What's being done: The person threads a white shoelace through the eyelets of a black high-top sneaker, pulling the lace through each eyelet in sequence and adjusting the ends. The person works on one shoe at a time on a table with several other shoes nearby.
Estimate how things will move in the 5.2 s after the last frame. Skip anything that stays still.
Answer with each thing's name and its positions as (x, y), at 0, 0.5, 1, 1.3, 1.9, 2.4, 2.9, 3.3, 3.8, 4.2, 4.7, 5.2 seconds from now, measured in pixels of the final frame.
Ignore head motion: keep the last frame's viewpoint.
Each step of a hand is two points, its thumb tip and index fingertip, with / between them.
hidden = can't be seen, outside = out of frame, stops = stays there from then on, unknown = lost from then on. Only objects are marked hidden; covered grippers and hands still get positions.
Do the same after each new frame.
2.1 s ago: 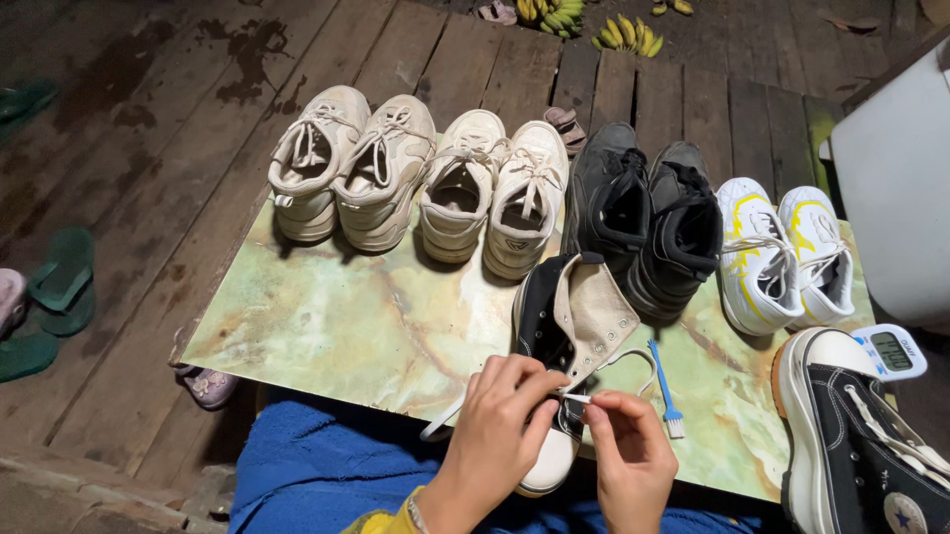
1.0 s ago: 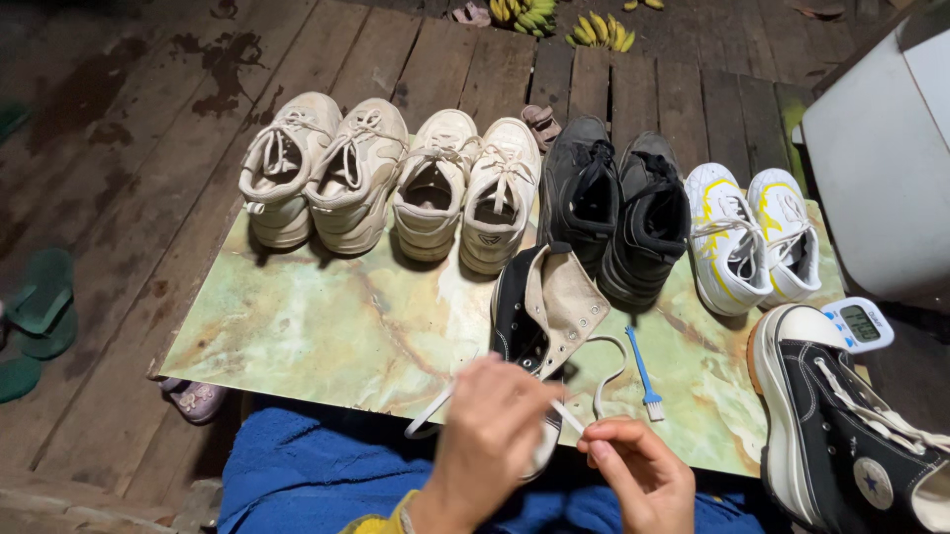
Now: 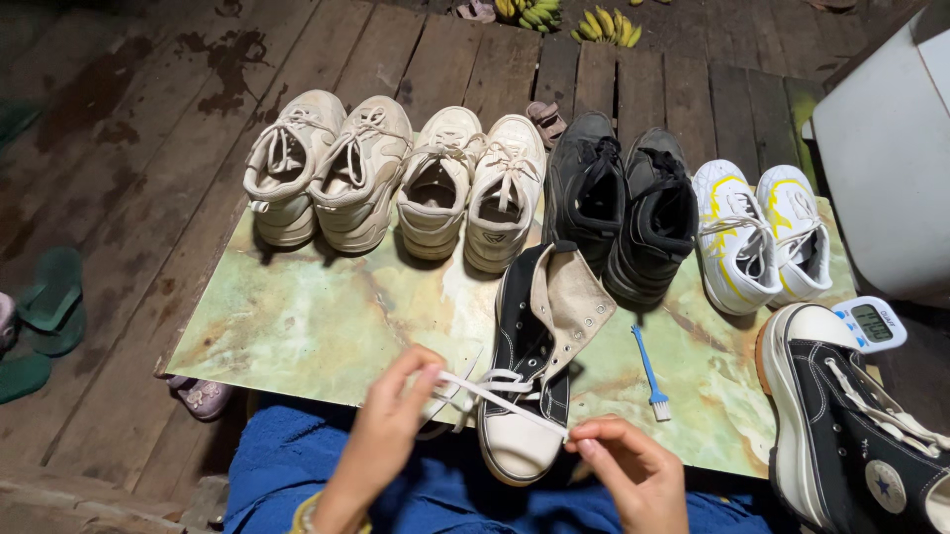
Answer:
black high-top sneaker: (534, 363) (534, 363) (534, 363) (534, 363) (536, 342) (550, 348) (552, 351) (553, 355) (550, 354) (543, 350) (536, 348) (534, 346)
white shoelace: (497, 398) (485, 384) (449, 390) (453, 385) (434, 395) (427, 404) (558, 390) (542, 390) (559, 391) (566, 386) (531, 381) (527, 381)
left hand: (435, 369)/(444, 378) (352, 341)/(364, 360) (551, 420)/(546, 412) (525, 404)/(520, 404) (538, 376)/(530, 379) (541, 367)/(529, 372) (547, 373)/(535, 374) (543, 371)/(532, 374) (548, 368)/(536, 362) (529, 371)/(520, 372) (527, 362)/(519, 373) (518, 367)/(514, 376)
right hand: (584, 446)/(577, 435) (618, 428)/(608, 413) (560, 431)/(565, 403) (558, 403)/(565, 383) (562, 386)/(581, 368) (562, 386)/(580, 371) (561, 387)/(582, 370) (560, 385)/(578, 362) (576, 399)/(578, 395) (656, 424)/(652, 413) (554, 386)/(563, 375) (595, 395)/(606, 378)

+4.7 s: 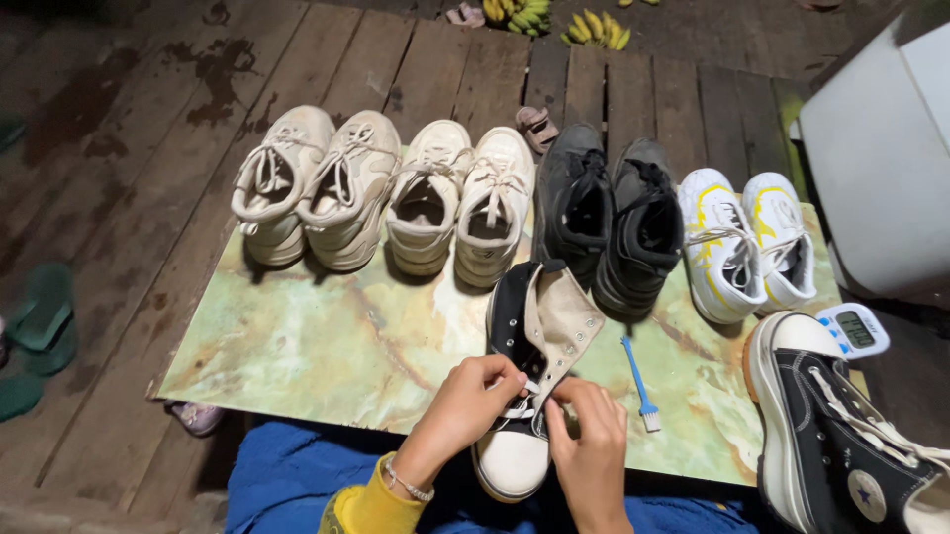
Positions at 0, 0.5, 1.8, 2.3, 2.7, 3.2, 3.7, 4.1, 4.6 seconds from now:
white shoelace: (527, 398) (523, 397) (522, 407) (522, 406) (524, 408) (589, 402) (534, 405) stops
left hand: (523, 378)/(516, 389) (514, 383)/(510, 392) (518, 420)/(509, 403) (518, 423)/(514, 402) (515, 423)/(529, 396) (517, 421)/(518, 386) (499, 405)/(503, 391) (483, 403)/(481, 396) (525, 403)/(511, 384)
right hand: (550, 403)/(559, 392) (591, 412)/(602, 395) (563, 404)/(571, 395) (576, 414)/(592, 394) (548, 412)/(556, 403) (680, 417)/(666, 408) (555, 412)/(565, 395) (585, 412)/(589, 409) (560, 408)/(566, 398)

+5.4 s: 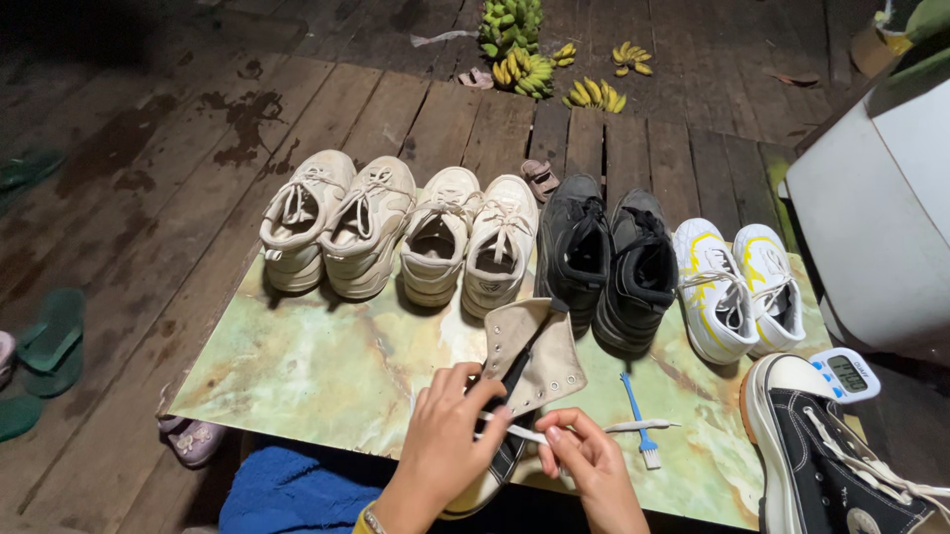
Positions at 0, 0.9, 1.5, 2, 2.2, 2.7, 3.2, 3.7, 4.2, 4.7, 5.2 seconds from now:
white shoelace: (522, 432) (560, 421) (574, 406) (528, 443) (539, 442) (586, 437) (603, 463) (582, 464) (589, 459) (576, 457) (584, 478)
left hand: (502, 415)/(497, 396) (515, 408)/(507, 410) (521, 421)/(510, 408) (516, 420)/(513, 407) (518, 421)/(511, 410) (517, 421)/(510, 407) (596, 466)/(599, 415) (531, 521)/(530, 516) (521, 514)/(521, 504) (561, 483)/(555, 469) outside
right hand: (551, 433)/(538, 431) (609, 421)/(595, 411) (636, 404)/(621, 397) (524, 427)/(525, 403) (535, 416)/(534, 411) (645, 450)/(644, 443) (606, 456)/(605, 448) (614, 445)/(607, 440) (623, 419)/(617, 409) (589, 441)/(581, 435) (616, 429)/(610, 422)

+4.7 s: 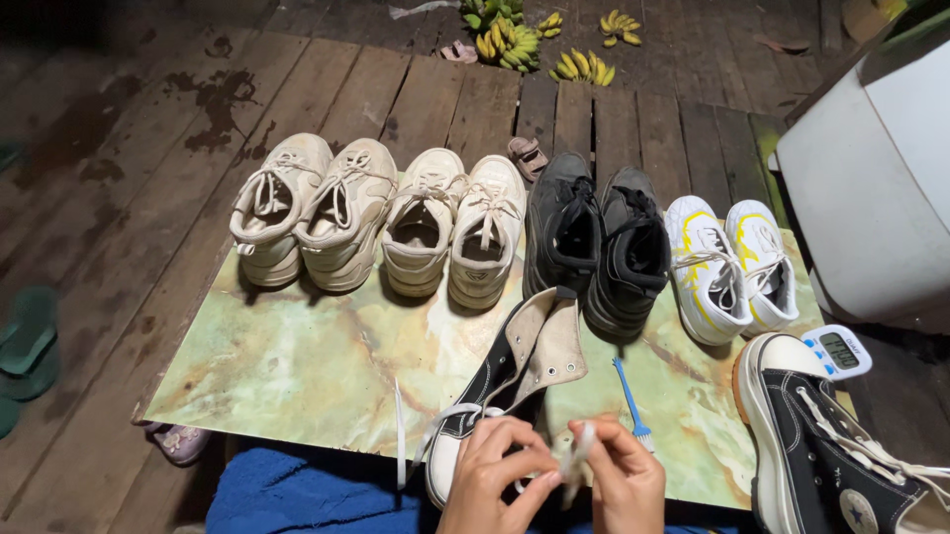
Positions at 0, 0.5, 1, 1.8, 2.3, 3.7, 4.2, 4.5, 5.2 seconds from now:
white shoelace: (572, 452) (580, 471) (538, 439) (523, 426) (525, 425) (495, 406) (454, 388) (436, 388) (498, 412)
left hand: (556, 481)/(551, 467) (533, 532)/outside (518, 418)/(509, 399) (505, 406)/(500, 399) (501, 409)/(510, 381) (472, 391)/(469, 381) (328, 366)/(325, 363) (283, 363)/(279, 350) (485, 406)/(483, 390)
right hand: (585, 434)/(577, 428) (613, 421)/(606, 413) (552, 434)/(538, 438) (533, 428)/(526, 444) (531, 418)/(519, 431) (520, 410)/(524, 402) (522, 413)/(529, 404) stops

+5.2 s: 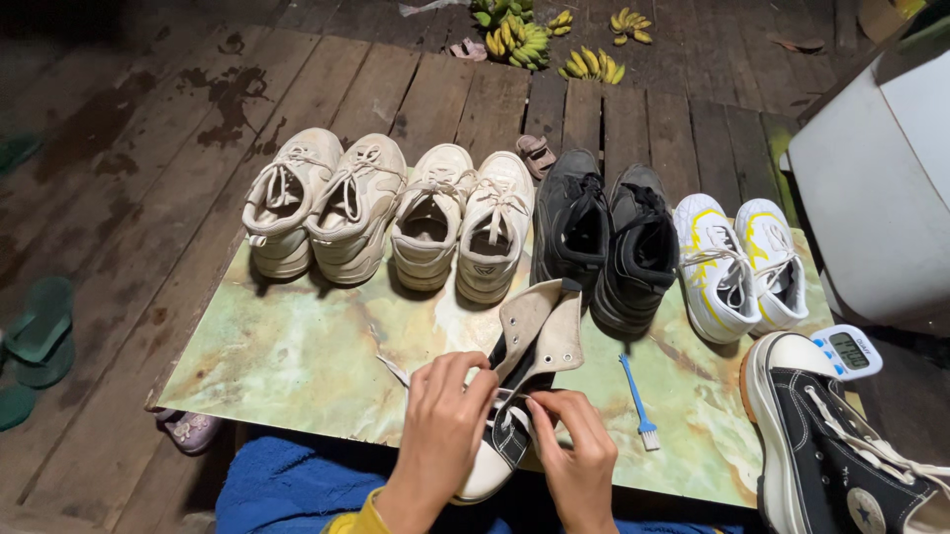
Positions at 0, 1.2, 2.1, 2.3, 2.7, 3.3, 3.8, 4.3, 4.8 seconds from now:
white shoelace: (505, 403) (473, 394) (479, 369) (484, 364) (488, 362) (473, 328) (482, 366) (480, 358) (490, 367)
left hand: (492, 398)/(490, 382) (494, 413)/(497, 382) (443, 341)/(440, 330) (453, 327)/(450, 317) (455, 315)/(453, 306) (500, 395)/(499, 370) (499, 411)/(495, 395) (484, 407)/(485, 397) (501, 405)/(495, 384)
right hand: (533, 407)/(540, 397) (537, 405)/(545, 396) (521, 408)/(524, 397) (519, 401)/(524, 394) (515, 406)/(520, 396) (537, 409)/(538, 378) (520, 400)/(521, 374) (499, 393)/(502, 378) (501, 406)/(505, 378)

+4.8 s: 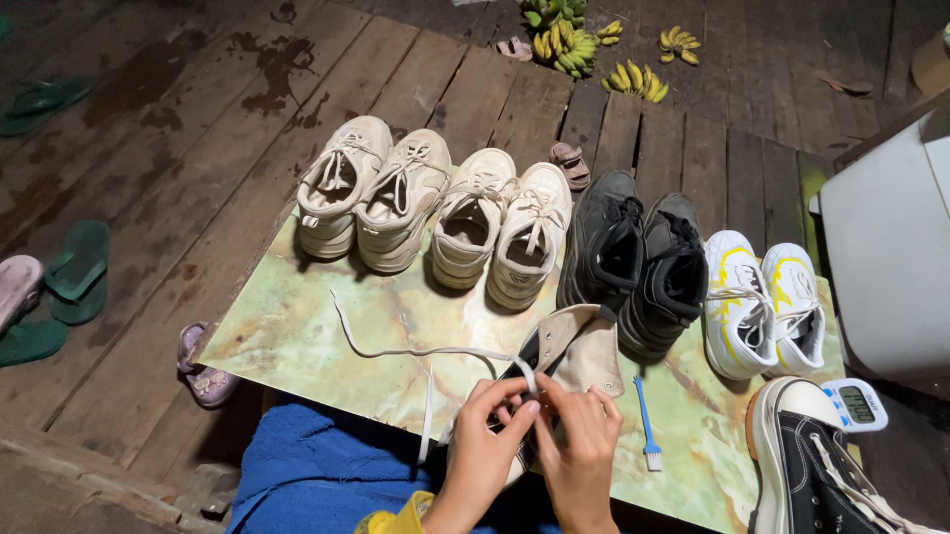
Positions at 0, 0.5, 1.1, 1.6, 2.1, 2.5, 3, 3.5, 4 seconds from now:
white shoelace: (525, 371) (518, 375) (563, 382) (553, 417) (541, 412) (533, 428) (568, 433) (561, 463) (531, 423)
left hand: (532, 408)/(527, 387) (521, 373)/(537, 376) (553, 480)/(548, 473) (546, 430)/(551, 426) (542, 423)/(553, 426) (542, 409)/(555, 409) (557, 466)/(568, 463) (531, 437)/(532, 425) (511, 386)/(507, 383)
right hand: (533, 409)/(541, 383) (543, 417)/(547, 407) (596, 405)/(603, 383) (555, 447)/(583, 425) (540, 479)/(567, 467) (517, 519)/(525, 507) (588, 442)/(574, 420) (595, 433)/(594, 419) (554, 402)/(565, 396)

